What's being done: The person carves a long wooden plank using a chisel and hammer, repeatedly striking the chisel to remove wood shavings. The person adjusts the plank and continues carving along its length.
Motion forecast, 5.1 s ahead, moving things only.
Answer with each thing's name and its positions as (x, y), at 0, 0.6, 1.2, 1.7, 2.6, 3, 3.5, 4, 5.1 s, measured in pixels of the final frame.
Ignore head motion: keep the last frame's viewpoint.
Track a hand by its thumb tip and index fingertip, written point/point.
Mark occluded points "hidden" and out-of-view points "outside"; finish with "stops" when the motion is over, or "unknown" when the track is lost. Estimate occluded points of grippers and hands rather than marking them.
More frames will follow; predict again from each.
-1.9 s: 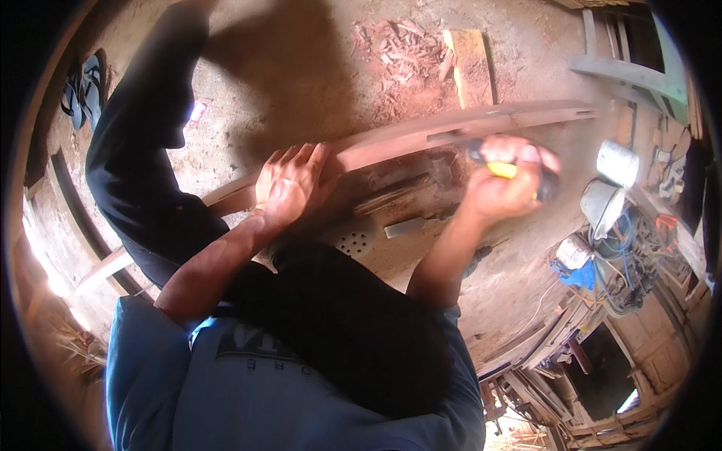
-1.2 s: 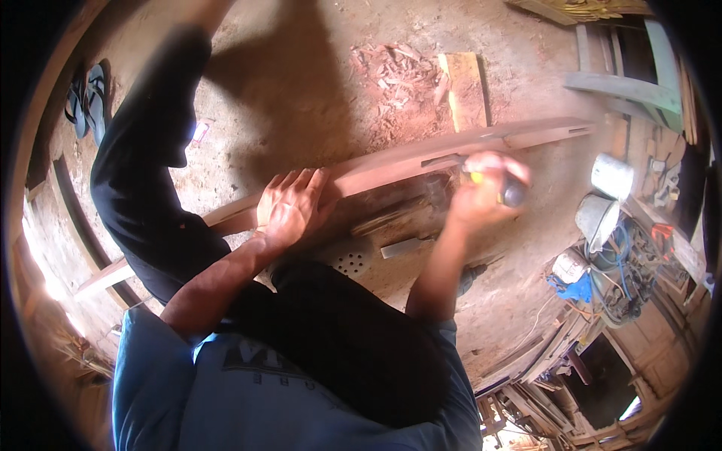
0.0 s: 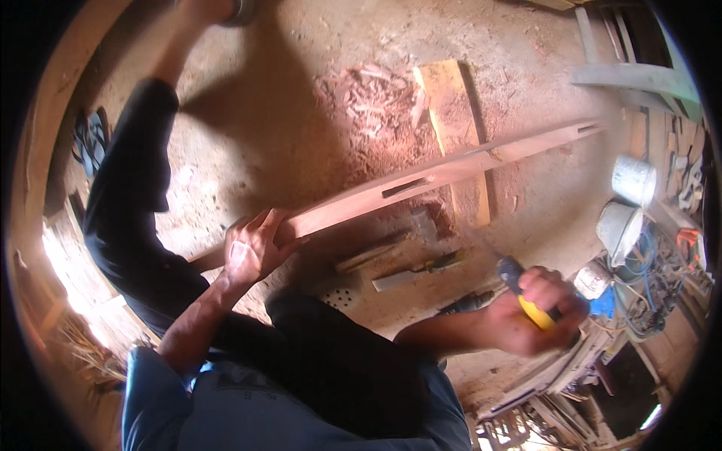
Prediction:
long wooden plank with mortises: (400, 188) (406, 142) (394, 125) (375, 110) (376, 124) (372, 134) (378, 126) (399, 163) (396, 204)
narrow chisel with yellow and black handle: (522, 289) (452, 239) (439, 266) (452, 259) (443, 246) (433, 250) (421, 250) (439, 257) (522, 281)
left hand: (301, 241)/(284, 213) (306, 187)/(284, 139) (281, 220)/(298, 142) (253, 181)/(267, 163) (250, 208)/(273, 172) (259, 224)/(281, 186) (287, 215)/(288, 146) (313, 221)/(299, 190) (335, 234)/(332, 205)
right hand: (575, 319)/(558, 304) (438, 220)/(437, 230) (434, 257)/(428, 254) (446, 254)/(438, 248) (437, 247)/(429, 239) (430, 247)/(421, 242) (414, 248)/(407, 245) (434, 257)/(428, 259) (587, 298)/(578, 284)

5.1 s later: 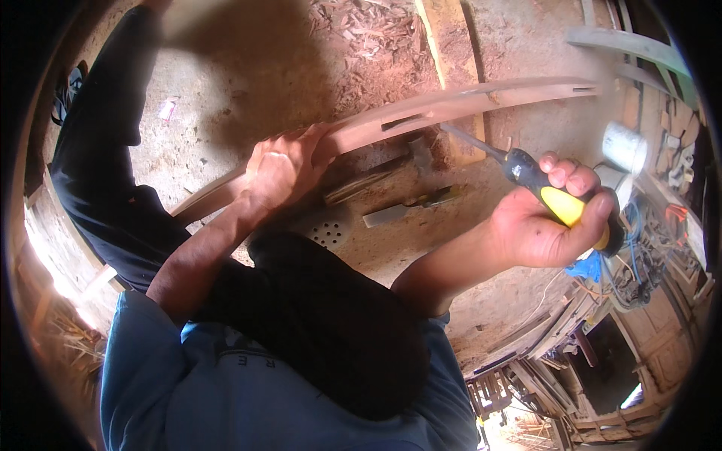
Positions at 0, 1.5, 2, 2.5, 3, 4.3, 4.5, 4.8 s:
long wooden plank with mortises: (395, 122) (389, 130) (330, 176) stops
narrow chisel with yellow and black handle: (541, 189) (485, 141) (478, 139) (502, 133) (519, 140) (502, 138) (495, 139) (514, 130)
hammer with wooden handle: (389, 169) (389, 169) (389, 169) (385, 163) (476, 246) (613, 314) (537, 213) (603, 387)
left hand: (326, 158)/(324, 126) (333, 164)/(332, 129) (424, 136)/(447, 70) (498, 186)/(510, 140) (510, 188)/(514, 152) (483, 179)/(501, 152) (485, 183)/(506, 151) (504, 168)/(512, 139)
right hand: (610, 208)/(599, 194) (511, 115)/(516, 122) (451, 102)/(473, 104) (385, 159)/(386, 178) (479, 224)/(472, 228) (589, 253)/(608, 240) (516, 218)/(527, 204) (604, 343)/(614, 337)

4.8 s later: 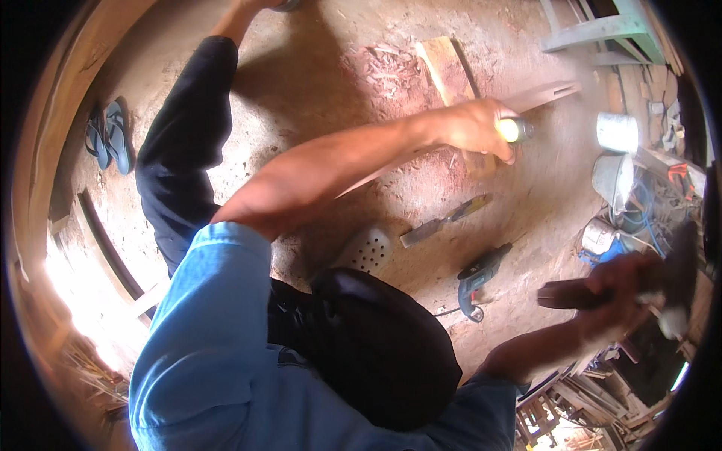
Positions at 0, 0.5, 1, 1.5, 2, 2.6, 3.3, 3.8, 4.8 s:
narrow chisel with yellow and black handle: (510, 130) (490, 138) (478, 142) (504, 132) (492, 134) (506, 121) (500, 133) (506, 132) (475, 139)
hammer with wooden handle: (643, 288) (529, 165) (652, 298) (605, 234) (620, 226) (647, 279) (613, 251) (552, 167) (507, 164)
left hand: (509, 160)/(511, 138) (497, 172)/(509, 144) (484, 178)/(497, 150) (503, 166)/(510, 139) (499, 166)/(503, 140) (506, 162)/(506, 140) (506, 170)/(513, 140) (502, 165)/(512, 141) (494, 175)/(509, 155)
right hand: (629, 259)/(636, 253) (515, 182)/(522, 169) (651, 245)/(659, 250) (576, 202)/(584, 207) (559, 175)/(578, 158) (624, 254)/(636, 246) (590, 225)/(598, 216) (542, 190)/(550, 180) (500, 182)/(517, 157)

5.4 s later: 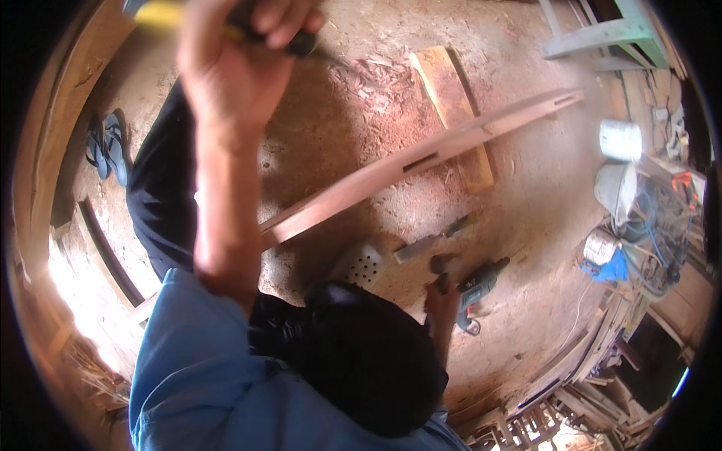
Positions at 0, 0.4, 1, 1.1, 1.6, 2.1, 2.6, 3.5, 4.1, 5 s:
narrow chisel with yellow and black handle: (243, 27) (270, 124) (276, 137) (282, 130) (402, 90) (463, 156) (458, 166) (482, 161) (501, 148) (450, 153)
hammer with wooden handle: (443, 276) (406, 271) (408, 275) (407, 274) (412, 269) (459, 258) (663, 346) (661, 355) (604, 234) (661, 355)
left hand: outside (300, 143)/(288, 134) (296, 151)/(277, 138) (297, 141)/(281, 129) (461, 136)/(433, 119) (478, 202)/(475, 164) (464, 209)/(469, 180) (480, 201)/(496, 165) (498, 180)/(505, 151) (460, 194)/(459, 171)
right hand: (428, 283)/(433, 286) (394, 283)/(400, 287) (398, 282)/(403, 286) (397, 282)/(402, 285) (401, 279)/(406, 282) (446, 257)/(449, 262) unknown

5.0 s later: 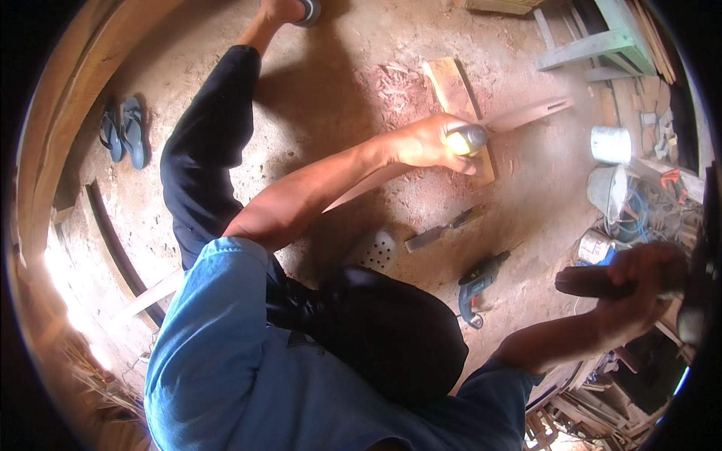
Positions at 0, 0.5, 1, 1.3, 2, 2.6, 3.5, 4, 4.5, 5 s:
narrow chisel with yellow and black handle: (464, 140) (469, 150) (462, 161) (492, 142) (508, 122) (483, 123) (507, 143) (497, 154) (481, 168) (515, 135)
hammer with wooden handle: (660, 282) (533, 180) (623, 244) (517, 215) (444, 270) (447, 271) (538, 220) (628, 328) (626, 323) (543, 220)
left hand: (472, 174)/(471, 155) (473, 175)/(486, 150) (462, 183)/(472, 170) (487, 172)/(494, 154) (517, 157)/(511, 136) (498, 158)/(487, 143) (495, 168)/(505, 150) (497, 181)/(501, 160) (478, 195)/(490, 178) (509, 161)/(505, 143)
right hand: (643, 254)/(649, 258) (517, 198)/(526, 175) (565, 209)/(574, 205) (488, 227)/(494, 212) (431, 278)/(433, 279) (431, 278)/(434, 280) (504, 232)/(516, 221) (638, 315)/(636, 317) (636, 323)/(641, 312) (507, 231)/(520, 215)

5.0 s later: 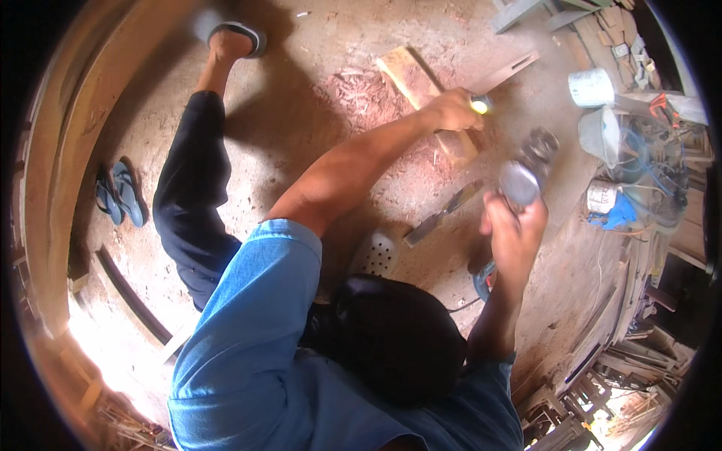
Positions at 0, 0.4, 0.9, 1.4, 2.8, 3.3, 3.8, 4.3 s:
long wooden plank with mortises: (496, 78) (496, 78) (496, 78) (496, 78) (496, 78) (401, 143) (416, 135) (416, 135)
narrow chisel with yellow and black handle: (479, 105) (443, 143) (473, 113) (455, 133) (473, 122) (492, 196) (493, 223) (493, 223)
hammer with wooden handle: (523, 183) (624, 268) (510, 192) (483, 156) (427, 213) stops
wide chisel with worn dark handle: (443, 213) (443, 213) (443, 213) (443, 213) (443, 213) (443, 213) (472, 177) (484, 132)
left hand: (480, 132)/(474, 115) (451, 168)/(452, 151) (477, 142)/(473, 127) (457, 162)/(476, 140) (401, 170)/(403, 129) (360, 184)/(342, 163) (401, 161)/(390, 148) (490, 127)/(478, 116)
right hand: (488, 204)/(498, 184) (592, 249)/(603, 238) (484, 216)/(492, 203) (476, 177)/(482, 169) (420, 118)/(430, 104) (489, 182)/(506, 180) (463, 171)/(471, 169) (471, 178)/(472, 169)

